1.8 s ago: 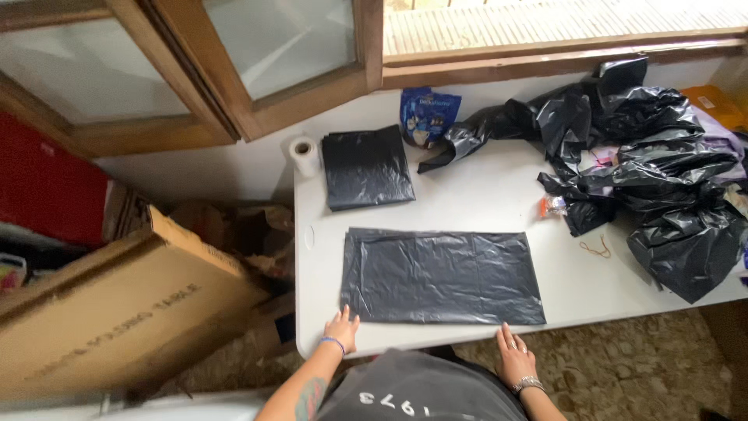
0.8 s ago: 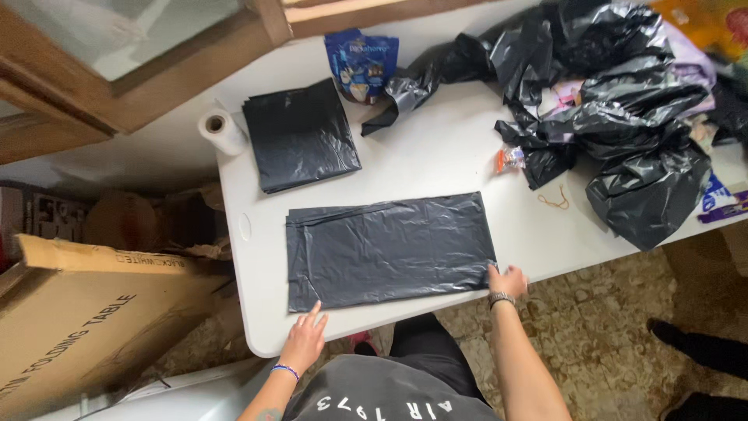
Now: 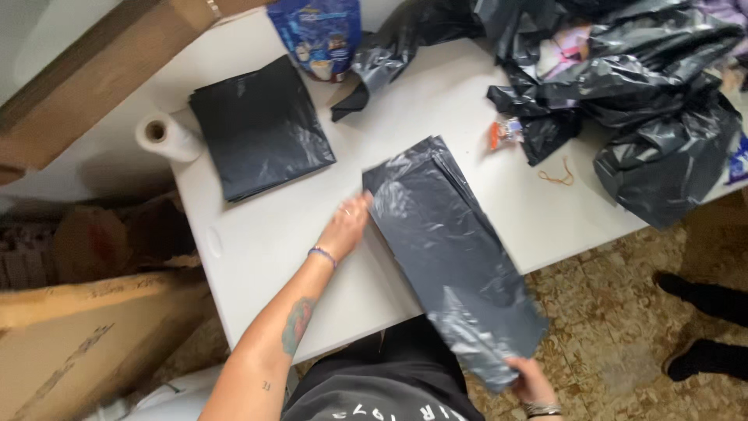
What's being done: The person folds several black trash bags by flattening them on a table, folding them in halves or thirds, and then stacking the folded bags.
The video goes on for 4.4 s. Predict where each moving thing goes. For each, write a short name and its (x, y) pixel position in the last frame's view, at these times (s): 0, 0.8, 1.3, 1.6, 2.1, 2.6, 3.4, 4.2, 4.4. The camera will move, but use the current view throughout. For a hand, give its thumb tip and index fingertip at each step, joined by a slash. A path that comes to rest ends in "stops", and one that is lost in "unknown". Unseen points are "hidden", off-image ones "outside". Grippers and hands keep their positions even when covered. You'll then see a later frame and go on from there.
black trash bag: (450, 257) (422, 232) (417, 227) (419, 229) (417, 231) (417, 223) (416, 226) stops
left hand: (357, 218)/(368, 196) (384, 290)/(377, 293) (381, 279)/(375, 282) (374, 254)/(364, 248) (371, 242)/(371, 231) (379, 278)/(365, 253) (351, 283)/(358, 269) (385, 262)/(380, 257) (387, 260)/(384, 235)
right hand: (504, 357)/(497, 353) (413, 202)/(414, 219) (411, 238)/(405, 237) (469, 263)/(482, 253) (469, 261)/(477, 262) (392, 283)/(398, 256) (392, 308)/(397, 259) (408, 306)/(399, 264) (418, 298)/(406, 265)

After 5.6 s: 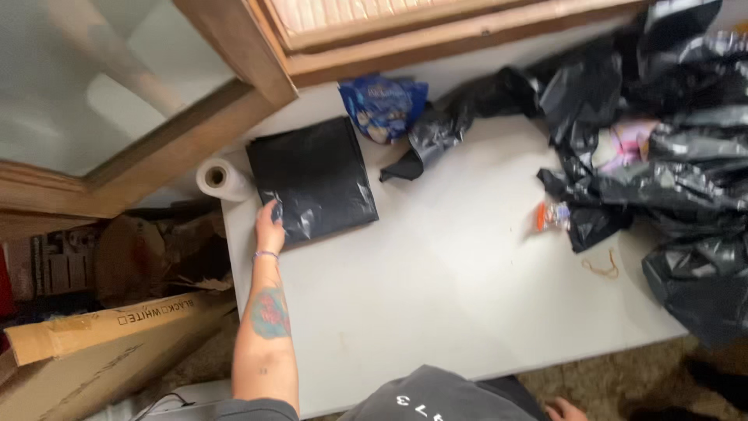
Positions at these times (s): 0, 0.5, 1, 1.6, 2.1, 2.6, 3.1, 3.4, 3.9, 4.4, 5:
black trash bag: (313, 181) (320, 173) (330, 172) stops
black trash bag: (508, 96) (508, 96) (516, 91) (528, 159) (369, 305) (398, 287) (398, 270) (404, 264) (468, 226) (516, 248) (495, 266)
small orange and clear packet: (552, 216) (552, 216) (552, 216) (552, 216) (552, 216) (567, 296) (637, 276) stops
left hand: (280, 219)/(276, 198) (292, 202)/(274, 185) (454, 199)/(444, 183) (482, 237)/(461, 178) outside/(161, 414) (269, 390)/(259, 384) (411, 346)/(418, 333) (414, 334)/(412, 323) (331, 268)/(330, 275) (365, 388)/(367, 372) (367, 368)/(377, 351)

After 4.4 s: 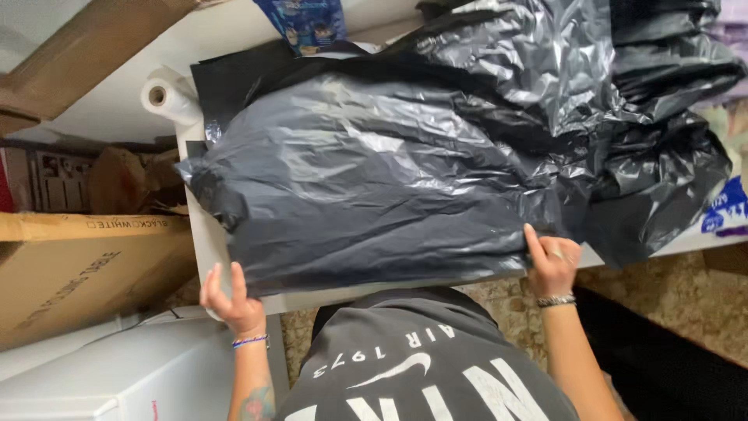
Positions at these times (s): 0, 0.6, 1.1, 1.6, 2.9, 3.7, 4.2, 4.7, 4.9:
black trash bag: (403, 170) (404, 196) (397, 196) (384, 199) (404, 199) (329, 213) (337, 211) (382, 194) (379, 195)
left hand: (240, 277)/(241, 264) (258, 268)/(267, 255) (244, 273)/(240, 263) (284, 297)/(285, 298) (465, 218)/(471, 173) (265, 236)/(261, 228) (262, 245)/(261, 249) (317, 224)/(306, 226) (307, 225)/(301, 225)
right hand: (540, 241)/(524, 228) (556, 272)/(566, 252) (572, 274)/(562, 275) (588, 196)/(610, 181) (535, 263)/(558, 215) (368, 301)/(352, 279) (438, 282)/(450, 277) (496, 260)/(516, 237) (497, 270)/(510, 254)

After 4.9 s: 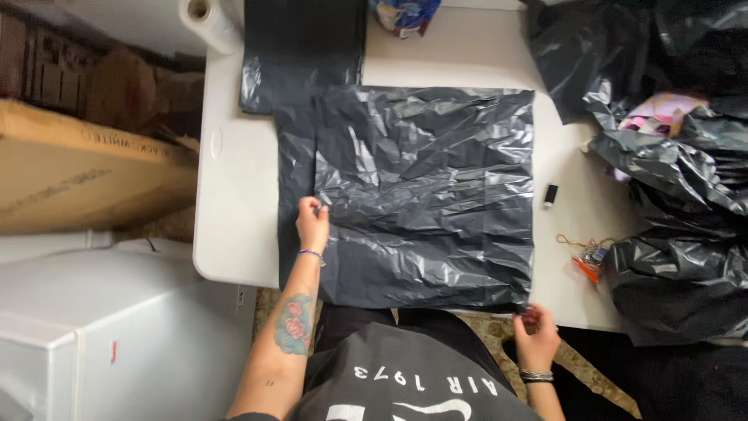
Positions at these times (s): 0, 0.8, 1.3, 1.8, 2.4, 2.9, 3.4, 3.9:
black trash bag: (411, 199) (396, 201) (397, 201) (408, 196) (408, 215) (407, 208) (401, 203) (393, 201)
left hand: (324, 207)/(318, 205) (374, 159)/(372, 165) (530, 111)/(517, 99) (524, 101)/(529, 78) (309, 196)/(297, 197) (297, 199)/(291, 206) (285, 194)/(279, 200) (282, 193)/(276, 197)
right hand: (512, 314)/(530, 302) (504, 314)/(516, 305) (509, 323)/(502, 323) (502, 321)/(510, 315) (506, 329)/(513, 320) (507, 323)/(507, 313) (491, 327)/(502, 316) (494, 324)/(503, 315)

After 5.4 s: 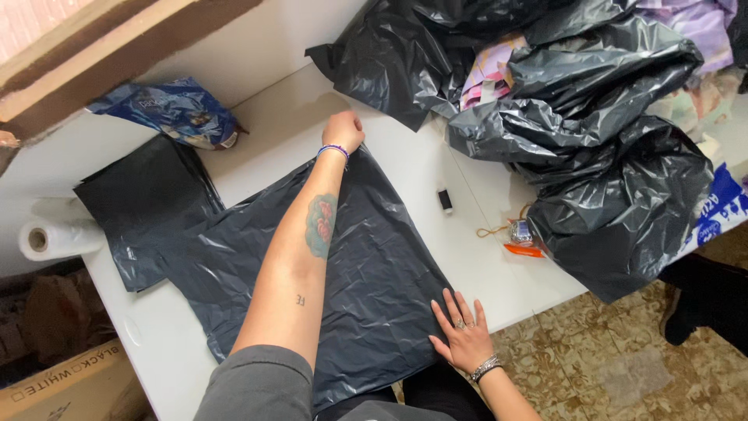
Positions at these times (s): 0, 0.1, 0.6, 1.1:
left hand: (353, 131)/(360, 130) (350, 124)/(354, 123) (415, 298)/(438, 278) (372, 178)/(358, 145)

